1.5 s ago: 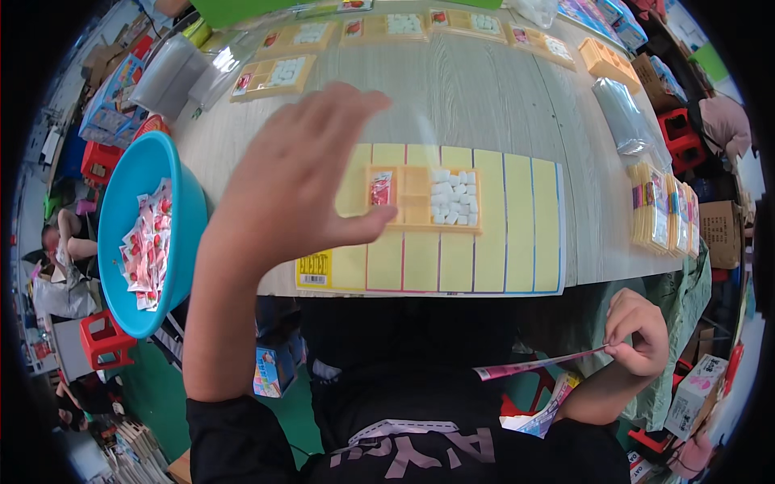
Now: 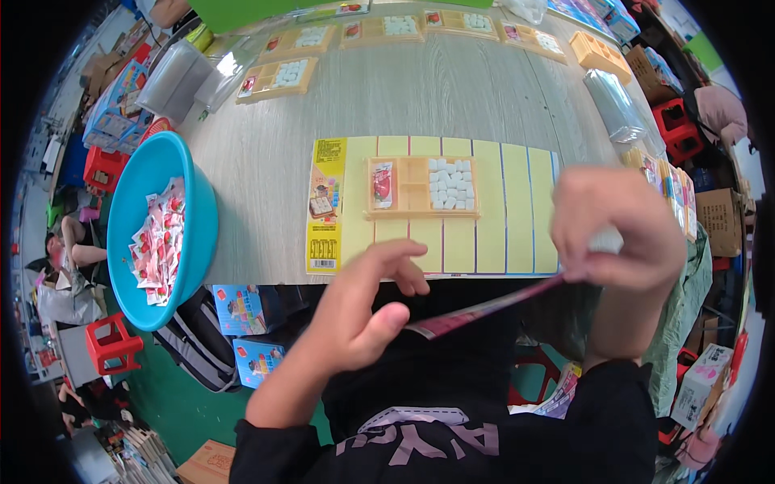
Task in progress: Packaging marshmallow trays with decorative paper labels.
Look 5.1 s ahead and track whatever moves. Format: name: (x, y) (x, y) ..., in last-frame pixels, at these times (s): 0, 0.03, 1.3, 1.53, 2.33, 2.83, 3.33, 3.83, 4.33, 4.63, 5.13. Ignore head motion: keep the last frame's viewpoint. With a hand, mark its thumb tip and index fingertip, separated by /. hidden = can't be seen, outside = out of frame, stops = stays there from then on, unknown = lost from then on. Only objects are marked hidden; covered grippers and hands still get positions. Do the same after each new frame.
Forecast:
yellow marshmallow tray: (421, 186) (421, 186) (421, 186) (421, 186) (424, 216) (436, 269) (442, 282) (445, 308) (441, 341) (439, 362) (423, 364)
pink paper label strip: (487, 307) (480, 299) (419, 198) (417, 200) (417, 223) (434, 277) (436, 291) (432, 315) (431, 347) (433, 358) (424, 367)
left hand: (420, 302)/(417, 236) (412, 318)/(414, 255) (421, 271)/(425, 241) (422, 270)/(425, 241) (412, 298)/(425, 287) (387, 336)/(428, 330) (398, 295)/(404, 286) (425, 310)/(423, 286) (419, 348)/(417, 314) (415, 380)/(403, 341) (409, 377)/(382, 345)
right hand: (573, 274)/(581, 269) (560, 255)/(566, 248) (418, 131)/(411, 121) (416, 134)/(409, 125) (420, 201)/(390, 151) (436, 253)/(402, 210) (439, 267)/(407, 215) (435, 264)/(413, 232) (462, 329)/(449, 284) (434, 326)/(425, 312) (403, 356)/(405, 346)

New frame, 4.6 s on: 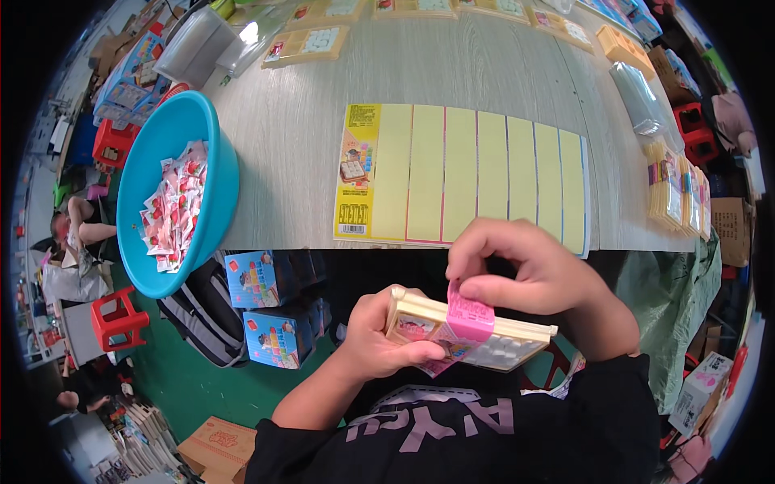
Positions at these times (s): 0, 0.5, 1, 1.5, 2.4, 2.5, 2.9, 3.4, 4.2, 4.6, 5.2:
yellow marshmallow tray: (467, 334) (452, 335) (450, 320) (419, 294) (455, 331) (457, 331) (471, 353) (460, 298) (679, 180) (683, 181) (673, 174)
pink paper label strip: (463, 329) (453, 337) (444, 322) (400, 294) (435, 323) (436, 323) (460, 346) (459, 294) (675, 169) (681, 172) (671, 160)
left hand: (441, 352)/(430, 311) (435, 350)/(409, 316) (422, 332)/(391, 269) (384, 295)/(339, 226) (406, 315)/(399, 269) (406, 312)/(399, 269) (434, 326)/(434, 291) (424, 275)/(400, 227) (357, 243)/(356, 210) (321, 218)/(319, 194) (354, 188)/(353, 166)
right hand: (467, 294)/(458, 279) (433, 325)/(434, 316) (433, 315)/(436, 308) (405, 354)/(403, 316) (452, 330)/(456, 309) (453, 329)/(458, 307) (456, 304)/(495, 289) (482, 357)/(499, 314) (674, 193)/(692, 186) (670, 189)/(688, 191) (511, 97)/(513, 68)

